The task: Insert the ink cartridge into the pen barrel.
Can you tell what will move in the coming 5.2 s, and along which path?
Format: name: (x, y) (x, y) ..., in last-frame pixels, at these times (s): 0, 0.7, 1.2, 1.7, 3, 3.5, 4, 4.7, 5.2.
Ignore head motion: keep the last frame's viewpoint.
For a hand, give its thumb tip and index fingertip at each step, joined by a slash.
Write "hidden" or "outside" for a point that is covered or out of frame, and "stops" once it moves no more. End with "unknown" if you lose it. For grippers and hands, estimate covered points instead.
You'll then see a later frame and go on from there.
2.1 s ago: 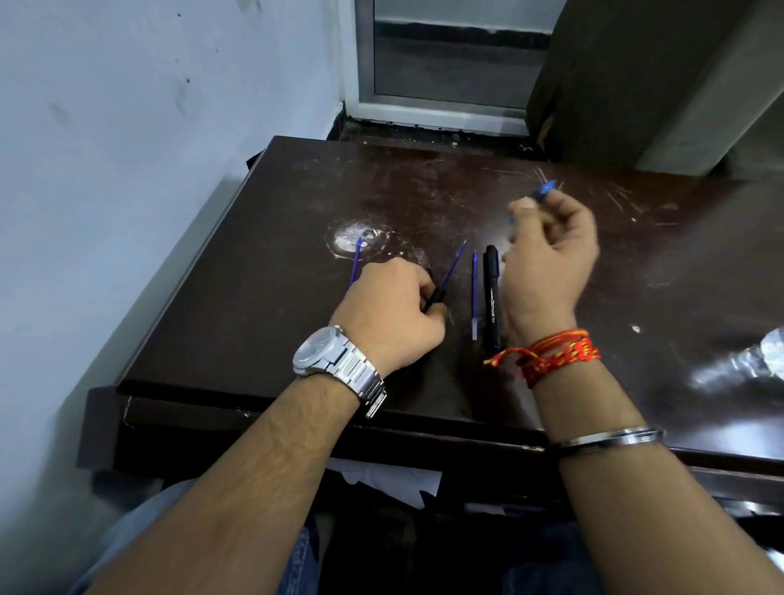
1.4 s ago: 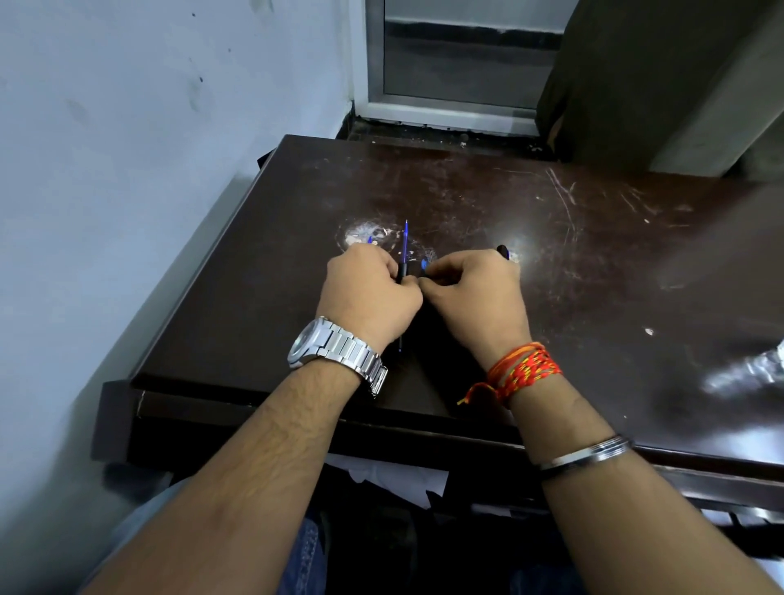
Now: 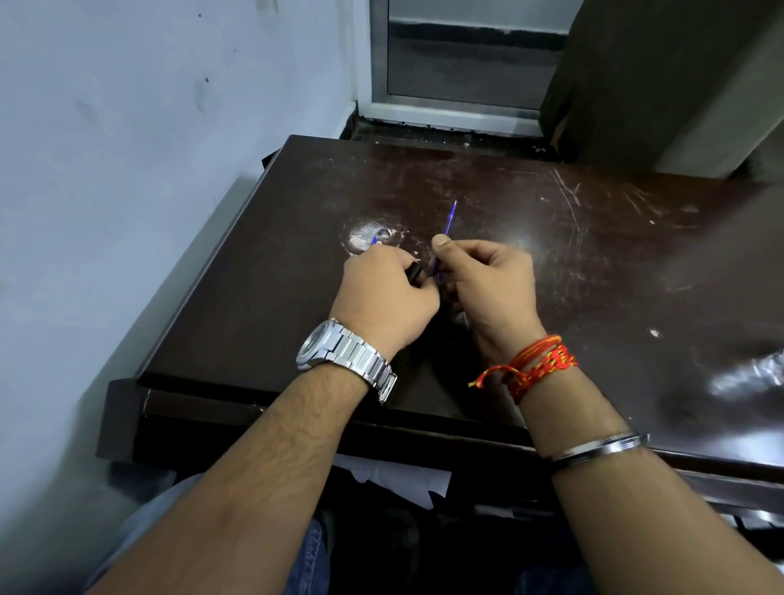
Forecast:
black pen barrel: (415, 272) hidden hidden hidden (427, 276) (449, 288) (436, 276) (391, 243) (401, 243)
blue ink refill: (445, 233) (378, 278) (369, 277) (370, 271) (370, 277) (370, 277) (370, 277) hidden hidden
blue ink refill: hidden hidden hidden hidden (479, 294) (502, 195) (491, 202) (391, 188) (400, 205)
blue ink refill: (374, 242) (374, 242) (360, 254) (366, 262) (364, 277) (364, 277) (364, 277) hidden hidden
left hand: (427, 274)/(417, 289) (376, 290)/(359, 291) (372, 281)/(354, 281) (373, 279)/(352, 282) (447, 266)/(450, 284) (477, 280)/(476, 304) (460, 267)/(459, 296) (421, 224)/(428, 242) (413, 229)/(432, 236)
right hand: (437, 236)/(432, 262) (438, 244)/(445, 248) (440, 246)/(445, 253) (441, 247)/(444, 254) (474, 282)/(492, 295) (503, 194)/(495, 215) (489, 201)/(481, 222) (471, 216)/(459, 263) (417, 286)/(433, 289)

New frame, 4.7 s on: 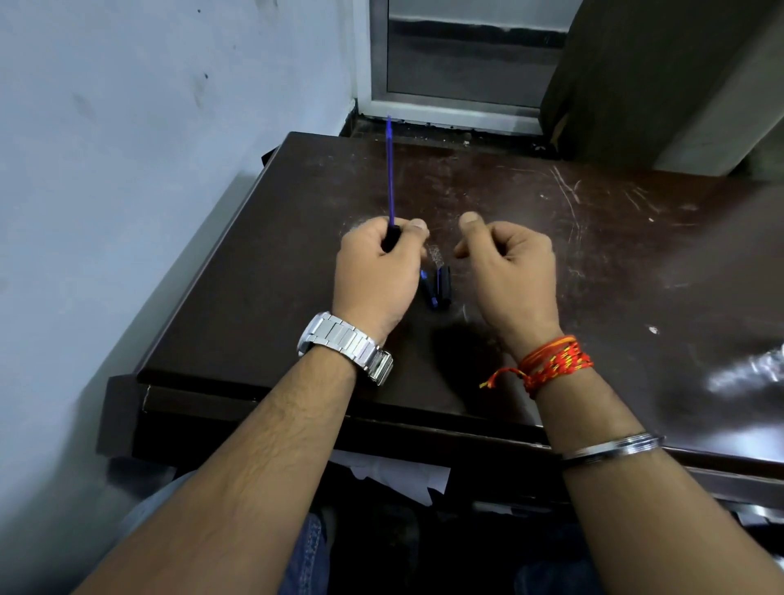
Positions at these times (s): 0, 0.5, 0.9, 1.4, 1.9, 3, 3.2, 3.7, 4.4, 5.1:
black pen barrel: (391, 239) (400, 240) (408, 240) (443, 311) (441, 306) (431, 285) (435, 278) (445, 277) (444, 274) (447, 282)
blue ink refill: (391, 184) (400, 200) (415, 204) (468, 249) (460, 242) hidden hidden hidden hidden hidden
black pen grip with blue tip: (429, 288) (425, 279) (439, 258) (501, 187) (472, 197) (446, 214) (450, 217) (465, 226) (457, 220) (466, 229)
left hand: (421, 220)/(428, 238) (413, 225)/(432, 232) (430, 233)/(437, 238) (467, 289)/(464, 268) (460, 275)/(451, 253) (448, 261)/(433, 228) (456, 261)/(432, 219) (454, 270)/(440, 225) (460, 264)/(434, 225) (448, 274)/(437, 231)
right hand: (470, 212)/(459, 259) (416, 282)/(432, 286) (438, 256)/(450, 271) (503, 194)/(493, 210) (475, 209)/(468, 219) (435, 230)/(481, 221) (438, 228)/(478, 217) (433, 234)/(456, 218) (441, 230)/(446, 225) (428, 236)/(454, 228)

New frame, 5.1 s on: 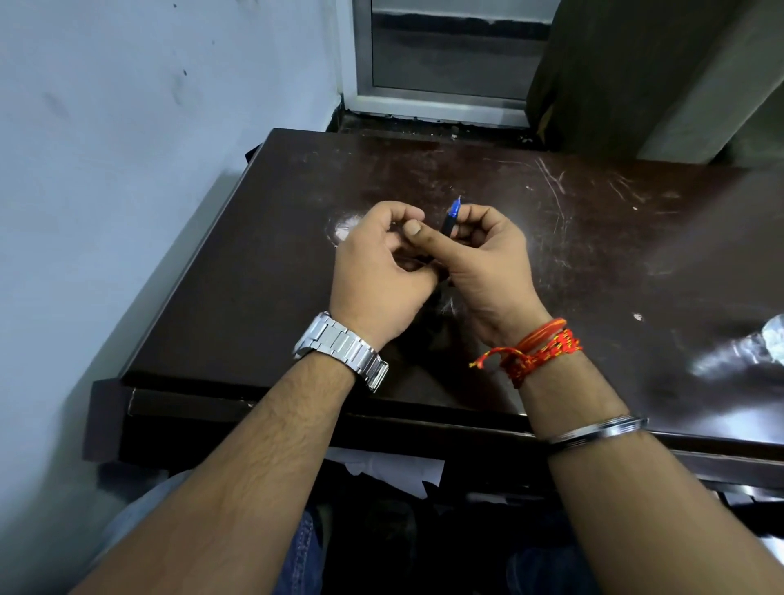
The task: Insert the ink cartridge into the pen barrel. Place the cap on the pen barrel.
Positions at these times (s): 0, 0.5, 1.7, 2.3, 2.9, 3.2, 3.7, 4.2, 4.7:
black pen barrel: (432, 275) (425, 263) (405, 257) (428, 274) (420, 268) (416, 266) (414, 262) (440, 279) (478, 299)
black pen grip with blue tip: (450, 221) (442, 214) (415, 225) (442, 242) hidden hidden hidden hidden hidden
black pen cap with blue clip: hidden hidden (429, 277) (473, 195) (446, 212) (435, 214) (430, 215) (445, 226) (483, 248)
left hand: (433, 267)/(421, 224) (442, 260)/(412, 220) (423, 255)/(399, 229) (447, 272)/(425, 240) (427, 233)/(434, 240) (410, 234)/(428, 243) (412, 245)/(416, 257) (439, 269)/(439, 256) (392, 255)/(371, 233)
right hand: (411, 229)/(438, 220) (419, 227)/(442, 223) (421, 284)/(439, 285) (462, 199)/(456, 202) (435, 219)/(439, 184) (427, 215)/(429, 187) (416, 224)/(431, 195) (424, 250)/(434, 256) (474, 259)/(489, 259)

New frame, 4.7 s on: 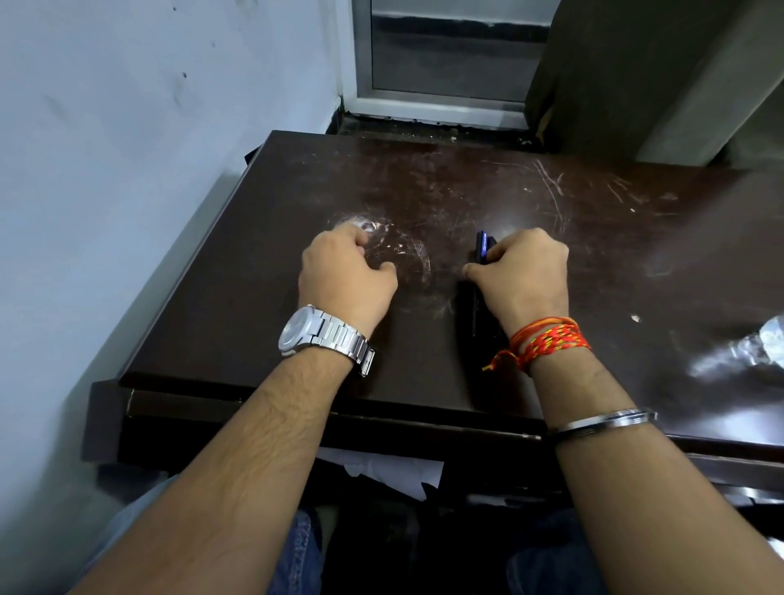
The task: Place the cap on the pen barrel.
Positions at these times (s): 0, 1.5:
left hand: (390, 256)/(369, 235) (375, 278)/(361, 280)

